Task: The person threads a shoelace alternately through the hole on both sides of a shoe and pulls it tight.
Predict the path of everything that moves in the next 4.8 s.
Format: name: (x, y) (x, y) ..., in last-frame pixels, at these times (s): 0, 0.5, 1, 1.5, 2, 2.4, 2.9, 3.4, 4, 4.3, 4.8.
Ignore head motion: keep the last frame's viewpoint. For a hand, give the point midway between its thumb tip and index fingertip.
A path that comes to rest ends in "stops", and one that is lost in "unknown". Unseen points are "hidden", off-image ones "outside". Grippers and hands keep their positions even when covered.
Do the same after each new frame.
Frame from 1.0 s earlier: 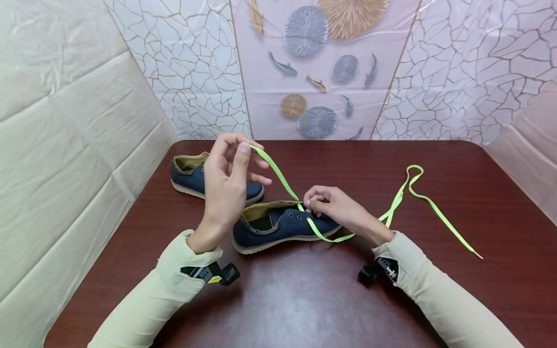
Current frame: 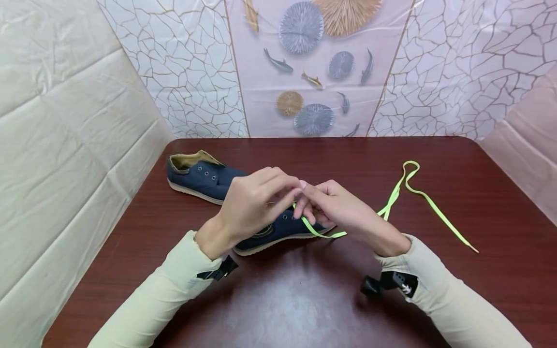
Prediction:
neon yellow shoelace: (306, 222) (305, 220) (303, 218) (302, 217) (302, 218) (303, 219) (304, 219) (304, 209) (305, 215) (305, 215) (297, 222)
left hand: (305, 189) (306, 212) (300, 214) (297, 219) (296, 218) (295, 218) (295, 218) (295, 217) (294, 211) (294, 214) (289, 211)
right hand: (305, 202) (304, 191) (300, 193) (298, 199) (297, 204) (298, 210) (300, 212) (299, 217) (302, 224) (301, 224) (304, 230)

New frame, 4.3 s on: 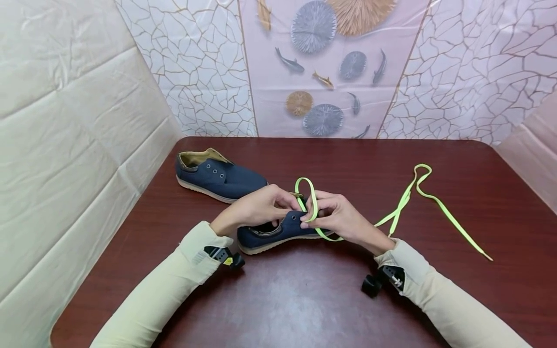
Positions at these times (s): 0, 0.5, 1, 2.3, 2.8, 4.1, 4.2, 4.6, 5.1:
neon yellow shoelace: (313, 216) (305, 223) (310, 214) (305, 210) (299, 211) (305, 213) (307, 215) (308, 219) (307, 208)
left hand: (302, 214) (297, 211) (282, 196) (274, 157) (299, 170) (293, 202) (295, 203) (296, 204) (294, 199)
right hand: (309, 225) (313, 231) (311, 228) (311, 204) (306, 183) (305, 191) (304, 192) (301, 199) (296, 206)

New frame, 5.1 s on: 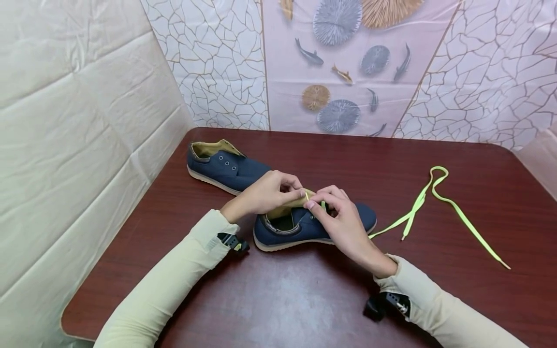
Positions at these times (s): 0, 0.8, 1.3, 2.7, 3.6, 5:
left hand: (309, 196) (311, 195) (312, 198) (312, 199) (299, 170) (295, 180)

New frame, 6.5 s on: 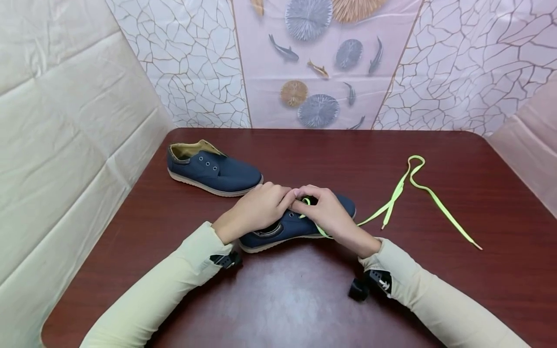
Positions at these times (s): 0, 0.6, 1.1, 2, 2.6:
neon yellow shoelace: (309, 206) (313, 219) stops
right hand: (293, 202) (322, 200) (343, 203) (326, 236) (332, 233)

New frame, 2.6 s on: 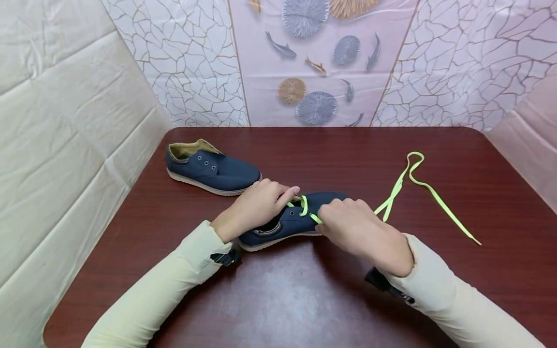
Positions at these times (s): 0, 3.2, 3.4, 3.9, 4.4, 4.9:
neon yellow shoelace: (314, 217) (344, 222) (342, 233) (337, 239) (322, 242) (319, 236)
right hand: (331, 231) (405, 144) (379, 157) (331, 175) (319, 176) (307, 198)

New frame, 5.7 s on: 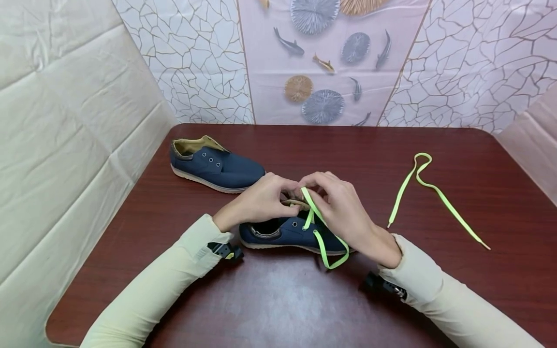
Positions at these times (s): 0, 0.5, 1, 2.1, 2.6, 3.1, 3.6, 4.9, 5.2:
left hand: (305, 206) (306, 206) (306, 206) (304, 206) (309, 209) (305, 212) (312, 218) (309, 214) (300, 206)
right hand: (307, 191) (309, 195) (308, 197) (306, 197) (308, 199) (309, 206) (309, 210) (307, 204) (307, 203)

